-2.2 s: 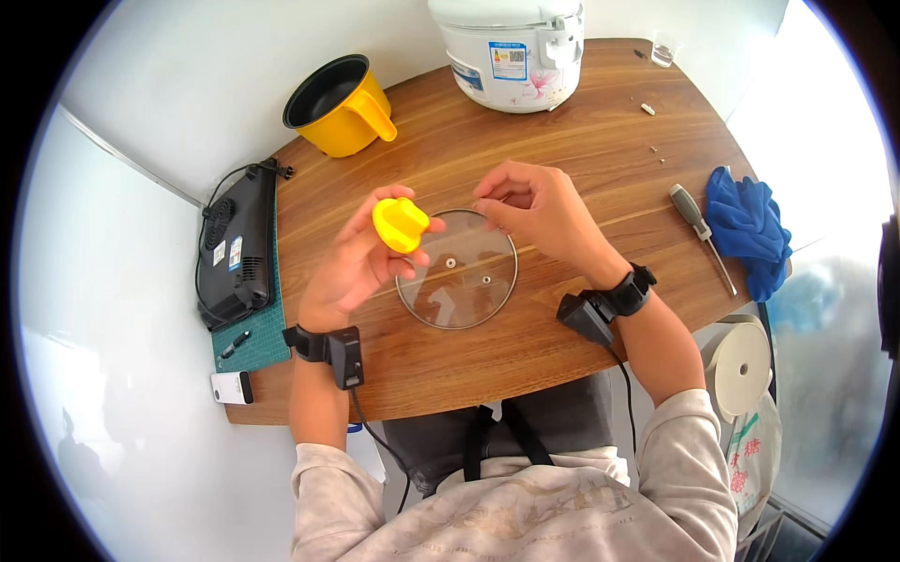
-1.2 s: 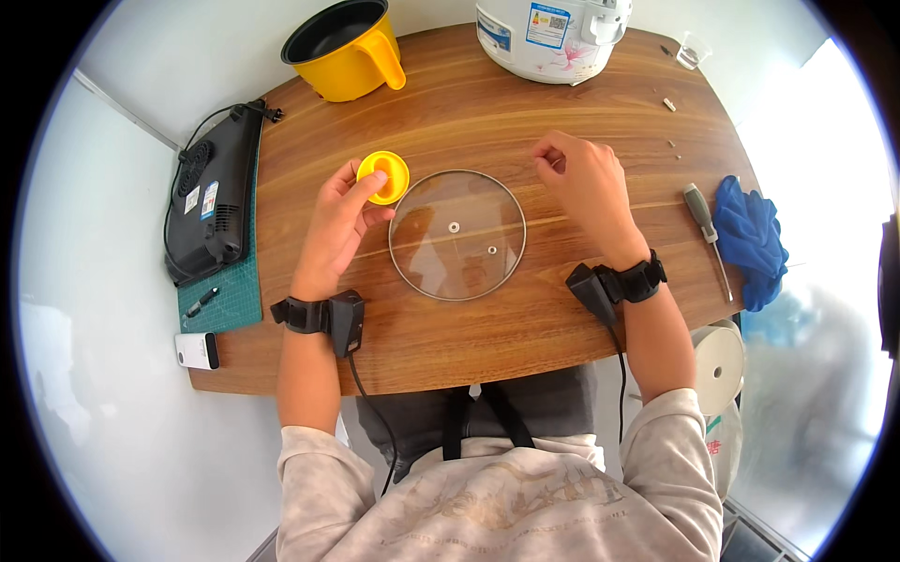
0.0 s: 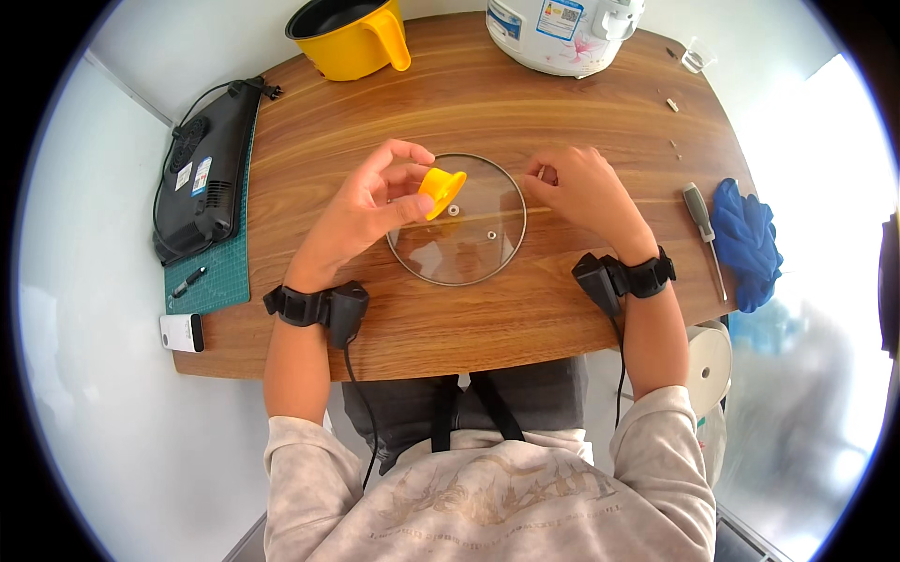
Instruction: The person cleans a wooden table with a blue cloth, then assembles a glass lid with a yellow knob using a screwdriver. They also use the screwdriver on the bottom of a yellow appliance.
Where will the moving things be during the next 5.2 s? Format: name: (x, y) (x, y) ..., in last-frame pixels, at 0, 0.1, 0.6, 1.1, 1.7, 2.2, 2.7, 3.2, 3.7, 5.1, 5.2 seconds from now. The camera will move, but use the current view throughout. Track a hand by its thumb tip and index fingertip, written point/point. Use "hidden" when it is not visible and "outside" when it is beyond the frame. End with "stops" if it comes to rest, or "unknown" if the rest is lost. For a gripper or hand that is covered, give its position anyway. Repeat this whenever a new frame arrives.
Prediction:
yellow lid knob: (442, 191) (440, 189) (439, 184) (452, 204) (453, 209) (454, 209) (451, 201) (449, 190) (446, 187) stops
round glass lid: (456, 219) (456, 219) (456, 219) (456, 219) (456, 219) (460, 220) (462, 215) (460, 206) (460, 201) stops
left hand: (430, 188)/(432, 164) (424, 179)/(430, 162) (436, 204)/(435, 169) (447, 229)/(455, 196) (449, 239)/(458, 198) (434, 300)/(458, 188) (438, 281)/(454, 173) (443, 269)/(451, 165) (443, 270)/(444, 162) (437, 260)/(441, 160) (437, 248)/(432, 157)
right hand: (532, 176)/(536, 182) (526, 182)/(530, 185) (515, 196)/(523, 194) (514, 198)/(522, 197) (517, 200)/(524, 194) (533, 219)/(518, 181) (532, 224)/(506, 182) (529, 215)/(496, 171) (523, 210)/(496, 169) (516, 216)/(518, 186) (514, 197)/(519, 170)

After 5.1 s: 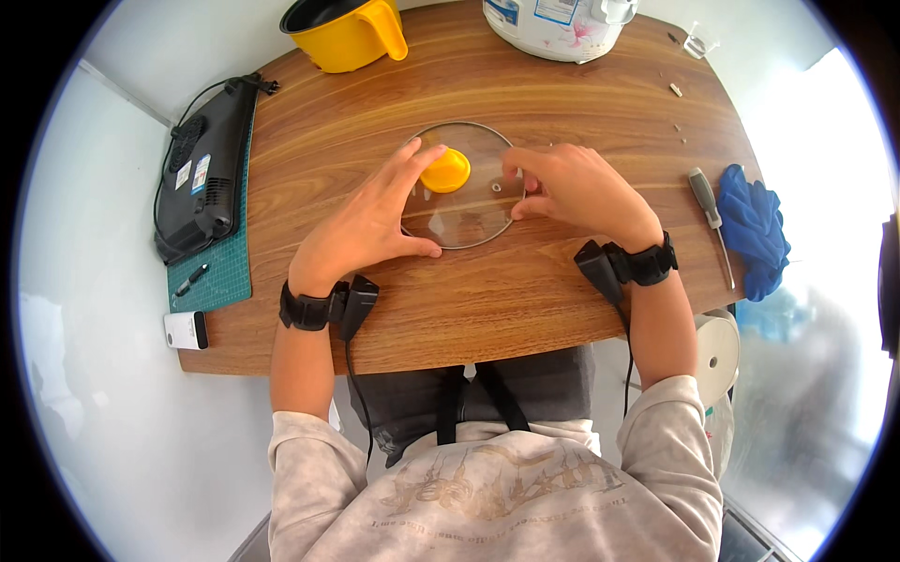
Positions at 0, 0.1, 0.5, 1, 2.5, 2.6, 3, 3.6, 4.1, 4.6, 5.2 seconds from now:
yellow lid knob: (446, 170) (445, 170) (445, 170) (446, 164) (444, 138) (439, 139) (461, 165) (474, 183) stops
round glass lid: (460, 185) (457, 186) (457, 186) (458, 180) (461, 162) (458, 164) (467, 174) (473, 179) stops
left hand: (438, 250)/(439, 148) (437, 238)/(429, 145) (414, 181)/(388, 139) (432, 217)/(419, 143) (405, 171)/(425, 117) (398, 159)/(423, 116) (428, 167)/(450, 147) (423, 152)/(463, 168) (440, 171)/(466, 170) stops
right hand: (518, 203)/(519, 172) (514, 184)/(520, 156) (529, 167)/(528, 150) (528, 153)/(523, 152) (519, 124)/(526, 123) (513, 128)/(523, 129) (514, 130)/(527, 140) stops

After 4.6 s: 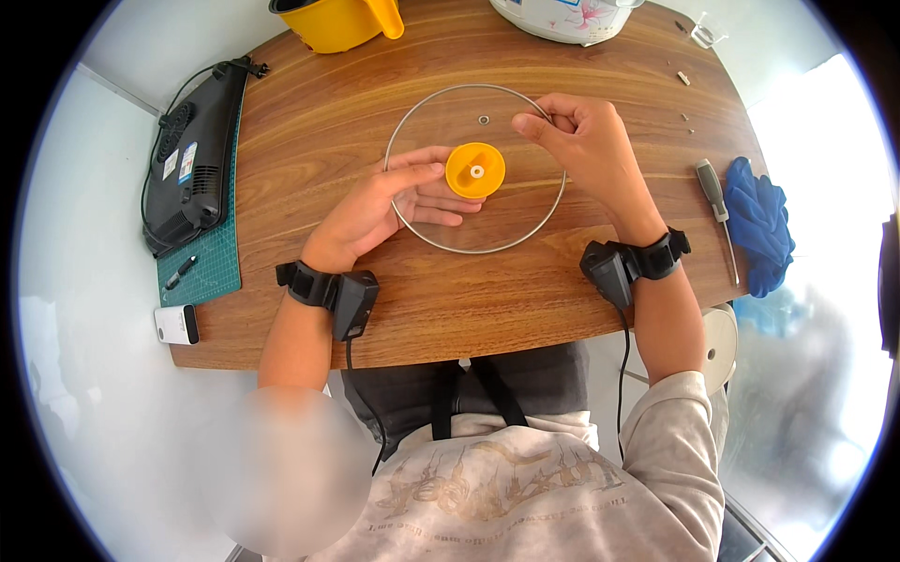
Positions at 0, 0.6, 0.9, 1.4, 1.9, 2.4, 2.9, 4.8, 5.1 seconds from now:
small metal screw: hidden hidden hidden hidden hidden hidden (558, 131) hidden (482, 160)

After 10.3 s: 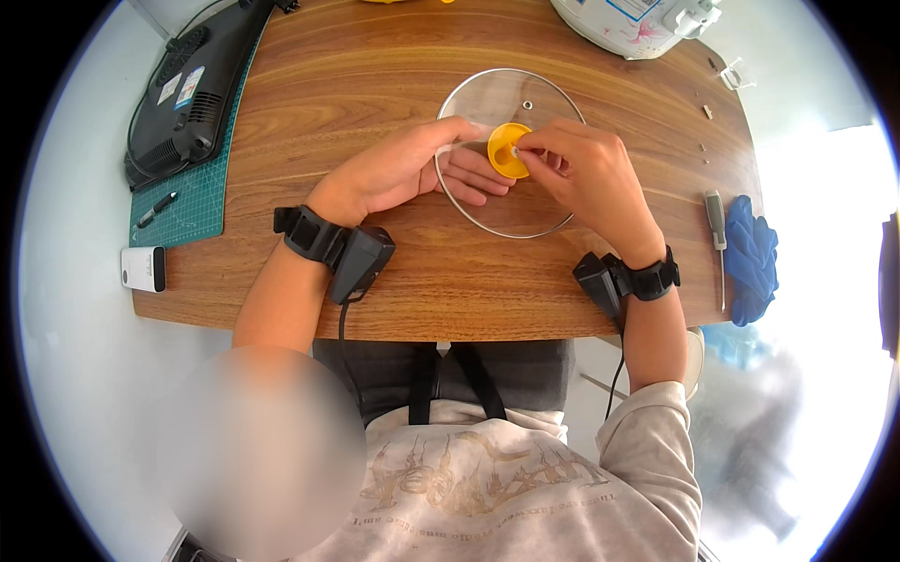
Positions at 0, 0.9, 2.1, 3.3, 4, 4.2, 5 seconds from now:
left hand: (485, 121)/(506, 149) (484, 121)/(510, 130) (484, 110)/(512, 128) (474, 107)/(500, 132) stops
right hand: (528, 154)/(533, 150) (529, 159)/(532, 149) (534, 155)/(539, 149) (571, 130)/(577, 154) (572, 131)/(577, 153) (572, 130)/(578, 154) (539, 154)/(537, 144)

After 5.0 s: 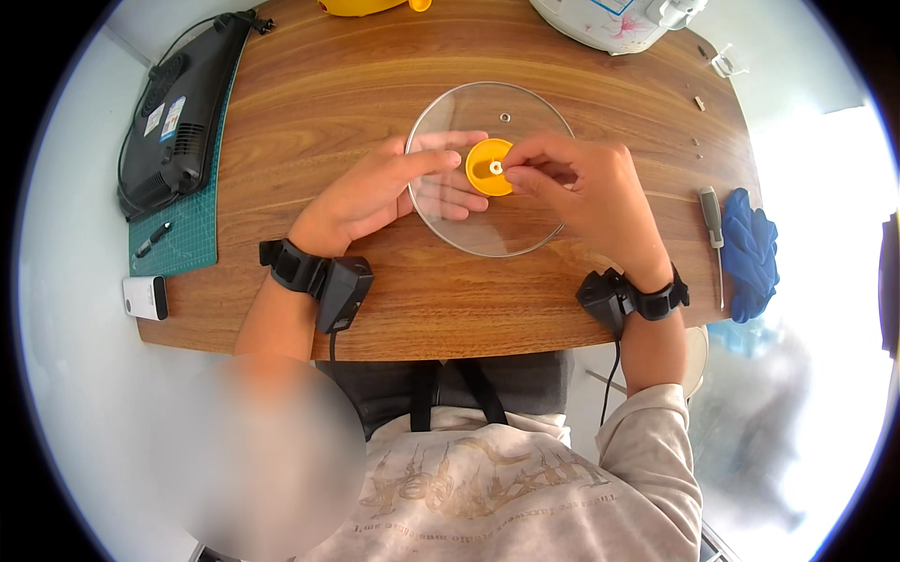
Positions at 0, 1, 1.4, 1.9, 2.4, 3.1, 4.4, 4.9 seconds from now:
right hand: (520, 168)/(517, 158) (518, 174)/(510, 157) (513, 174)/(513, 162) (512, 175)/(511, 163) (511, 166)/(520, 165) (525, 173)/(524, 159) (705, 196)/(718, 179) (759, 220)/(763, 230)

